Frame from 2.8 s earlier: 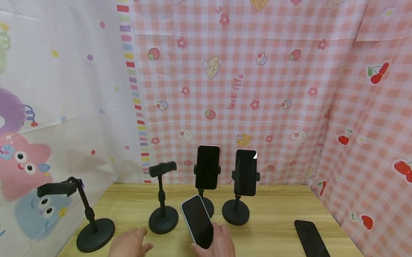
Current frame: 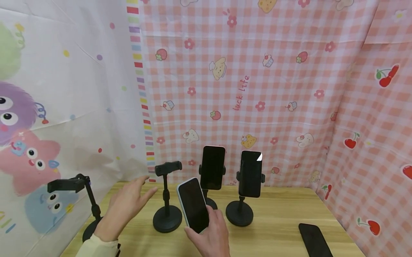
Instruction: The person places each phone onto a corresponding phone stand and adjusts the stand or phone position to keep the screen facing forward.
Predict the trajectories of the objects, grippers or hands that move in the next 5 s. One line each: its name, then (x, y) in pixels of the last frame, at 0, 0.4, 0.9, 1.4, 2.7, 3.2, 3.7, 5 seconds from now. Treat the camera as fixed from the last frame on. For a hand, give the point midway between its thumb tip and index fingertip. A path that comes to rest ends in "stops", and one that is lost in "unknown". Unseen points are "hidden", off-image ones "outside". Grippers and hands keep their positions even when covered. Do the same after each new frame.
phone with light blue case: (193, 206) (189, 201) (184, 194) (180, 186) (171, 168) (171, 166) stops
left hand: (155, 180) (156, 172) (160, 167) (164, 166) (163, 172) (162, 172) (167, 173) (164, 163)
right hand: (194, 213) (190, 208) (185, 200) (181, 192) (172, 176) (172, 174) stops

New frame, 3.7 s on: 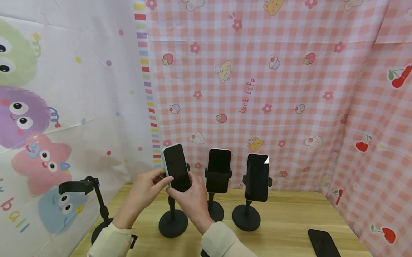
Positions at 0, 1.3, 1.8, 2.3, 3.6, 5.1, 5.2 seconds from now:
left hand: (173, 176) (170, 166) (172, 169) (171, 170) (168, 167) stops
right hand: (177, 176) (180, 174) (180, 174) (182, 171) (187, 168) (185, 175) (184, 177)

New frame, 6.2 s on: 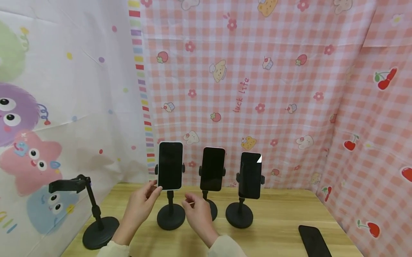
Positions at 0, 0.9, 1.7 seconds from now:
left hand: (162, 181) (163, 188) (163, 206)
right hand: (183, 195) (198, 207) (216, 222)

